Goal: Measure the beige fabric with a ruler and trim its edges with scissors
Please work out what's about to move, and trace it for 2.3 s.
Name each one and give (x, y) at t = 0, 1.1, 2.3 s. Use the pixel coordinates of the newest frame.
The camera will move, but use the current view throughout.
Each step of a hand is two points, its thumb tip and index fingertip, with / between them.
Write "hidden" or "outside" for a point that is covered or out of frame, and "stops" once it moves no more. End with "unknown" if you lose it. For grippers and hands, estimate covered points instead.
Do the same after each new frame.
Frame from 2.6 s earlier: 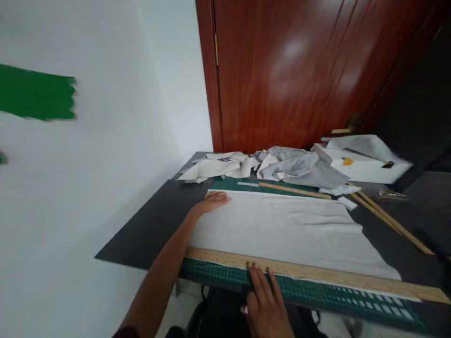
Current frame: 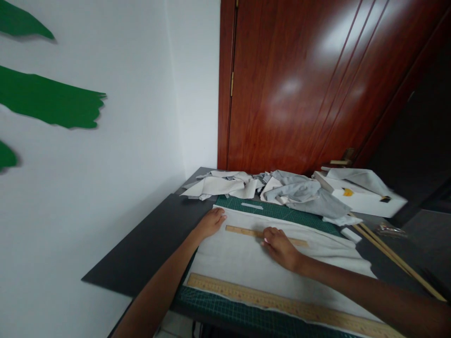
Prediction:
short wooden ruler: (266, 236) (261, 213) (250, 212)
left hand: (226, 216)/(227, 216) (230, 222)/(227, 211) (225, 215)/(223, 207)
right hand: (262, 244)/(261, 240) (248, 224)/(248, 217) (290, 322)/(293, 318)

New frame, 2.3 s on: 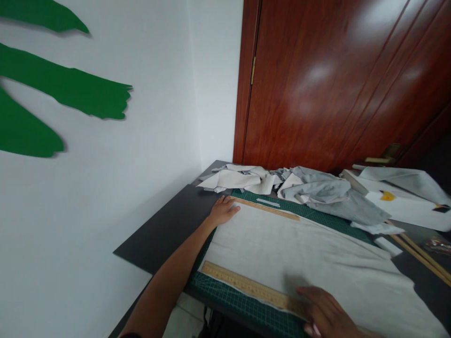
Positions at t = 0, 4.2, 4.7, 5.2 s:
long wide wooden ruler: (303, 308) (312, 317) (313, 318) (325, 319)
left hand: (239, 209)/(236, 200) (263, 287)/(243, 278) (263, 287)/(243, 279) (260, 284)/(242, 276)

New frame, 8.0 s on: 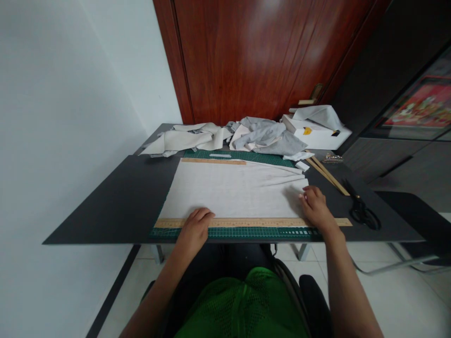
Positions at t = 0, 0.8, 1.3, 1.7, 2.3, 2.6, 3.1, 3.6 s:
long wide wooden ruler: (250, 223) (256, 224) (256, 223) (258, 226) stops
left hand: (207, 219)/(217, 218) (214, 219)/(214, 222) (213, 220)/(214, 223) (214, 223)/(214, 226) (215, 225)/(212, 226) stops
right hand: (297, 196)/(298, 195) (290, 221)/(296, 226) (290, 223)/(297, 228) (293, 227)/(296, 228) unknown

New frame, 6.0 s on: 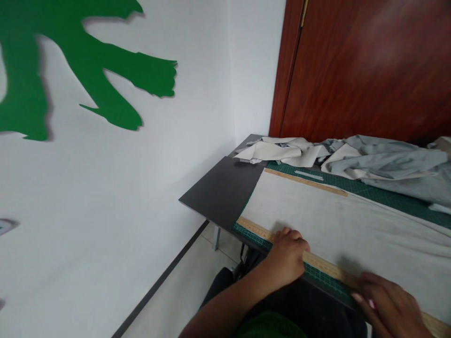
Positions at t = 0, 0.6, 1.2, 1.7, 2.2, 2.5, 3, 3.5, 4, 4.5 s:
left hand: (297, 255)/(308, 256) (284, 232)/(271, 208) (280, 221)/(265, 197) (311, 250)/(303, 231) (312, 251)/(303, 231) (312, 250)/(304, 231) (309, 249)/(293, 220) (294, 233)/(266, 206) (307, 246)/(298, 219) (309, 252)/(301, 254)

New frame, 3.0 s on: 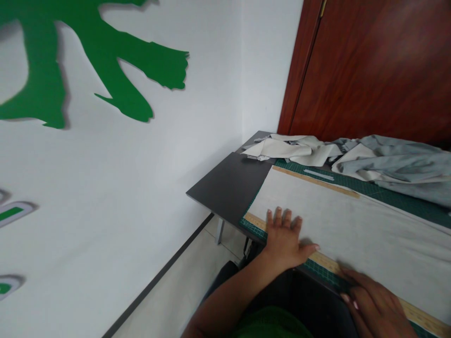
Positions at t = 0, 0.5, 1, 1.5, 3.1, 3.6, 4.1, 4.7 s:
long wide wooden ruler: (342, 272) (343, 271) (345, 272) (343, 272) (354, 269) (347, 267) stops
left hand: (317, 247)/(301, 219) (301, 230)/(273, 203) (314, 244)/(306, 218) (316, 251)/(307, 252) (308, 240)/(314, 246) stops

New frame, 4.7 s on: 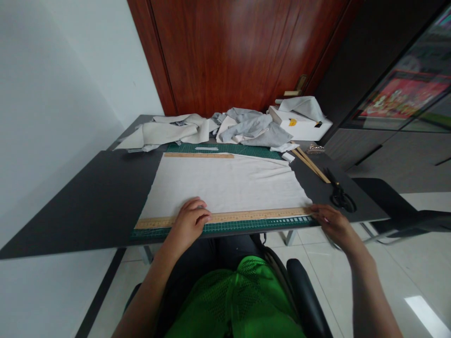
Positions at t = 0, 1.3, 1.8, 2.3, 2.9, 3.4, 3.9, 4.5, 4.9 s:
left hand: (207, 215)/(212, 217) (208, 216)/(213, 218) (208, 217)/(213, 219) (209, 220)/(212, 223) (204, 225)/(216, 226) (207, 219)/(216, 221) stops
right hand: (313, 215)/(312, 218) (258, 219)/(262, 227) (261, 218)/(261, 226) (269, 216)/(272, 217) (274, 214)/(274, 205) (289, 211)/(285, 209) (297, 218)/(290, 214) (302, 231)/(288, 223) (302, 224)/(287, 215)

